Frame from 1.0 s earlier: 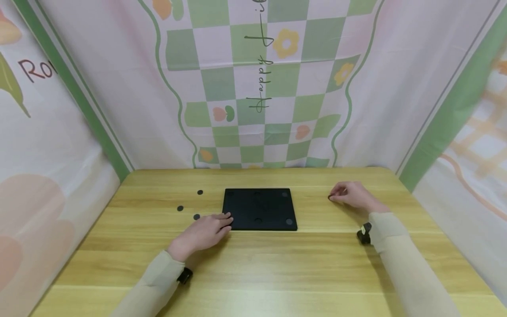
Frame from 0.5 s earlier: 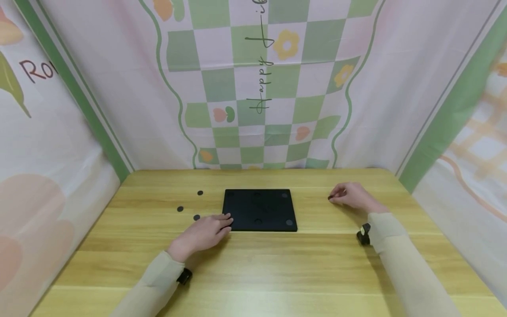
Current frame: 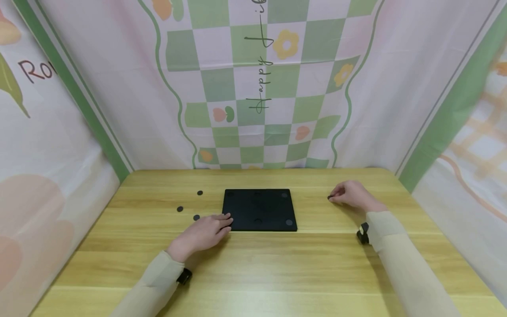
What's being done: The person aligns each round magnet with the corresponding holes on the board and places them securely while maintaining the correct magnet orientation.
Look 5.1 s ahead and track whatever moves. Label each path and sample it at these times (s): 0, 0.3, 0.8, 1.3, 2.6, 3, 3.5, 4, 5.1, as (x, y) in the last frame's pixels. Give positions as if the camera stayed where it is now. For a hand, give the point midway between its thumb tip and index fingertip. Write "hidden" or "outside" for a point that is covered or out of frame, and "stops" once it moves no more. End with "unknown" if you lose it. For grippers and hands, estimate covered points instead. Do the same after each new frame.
small round dark magnet: (330, 197) (330, 197) (330, 196) (330, 196) (325, 195) (319, 194) (311, 193) (305, 192) (293, 192)
right hand: (341, 199) (341, 198) (341, 198) (341, 199) (336, 197) (330, 196) (322, 195) (316, 194) (304, 194)

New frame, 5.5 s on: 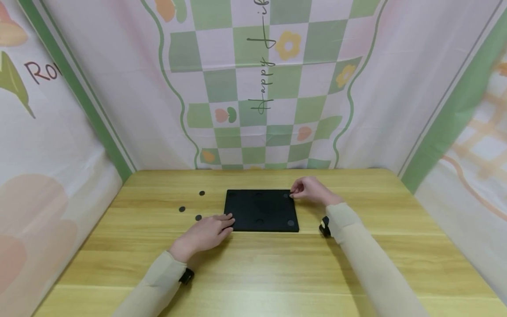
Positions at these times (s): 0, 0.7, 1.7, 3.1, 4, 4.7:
small round dark magnet: (292, 193) (285, 193) (274, 192) (264, 193) (259, 194) (259, 194)
right hand: (302, 195) (295, 195) (285, 194) (274, 194) (269, 194) (268, 194)

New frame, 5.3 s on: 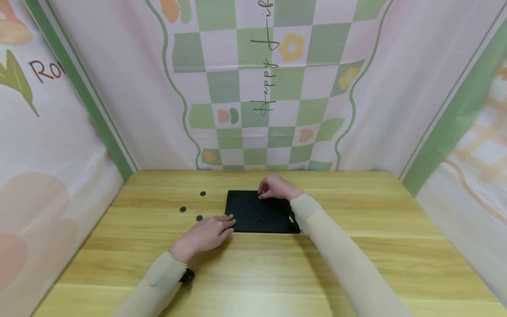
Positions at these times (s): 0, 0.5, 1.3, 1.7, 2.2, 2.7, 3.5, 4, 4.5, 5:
right hand: (269, 196) (269, 196) (273, 195) (277, 198) (284, 202) (289, 206) (294, 218) (295, 226) stops

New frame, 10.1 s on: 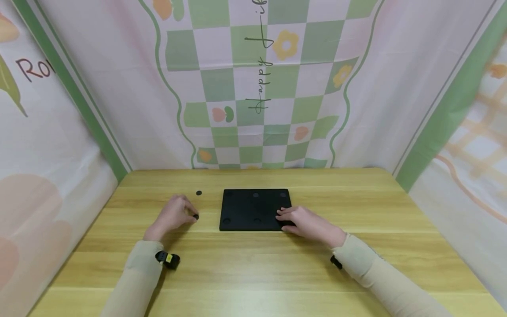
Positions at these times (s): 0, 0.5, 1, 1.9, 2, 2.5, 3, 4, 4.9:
small round dark magnet: (196, 217) (196, 216) (196, 216) (205, 214) (205, 213) (211, 212) (216, 212) (226, 212) (235, 213)
left hand: (208, 218) (208, 218) (208, 218) (217, 215) (218, 215) (223, 214) (229, 214) (239, 215) (247, 215)

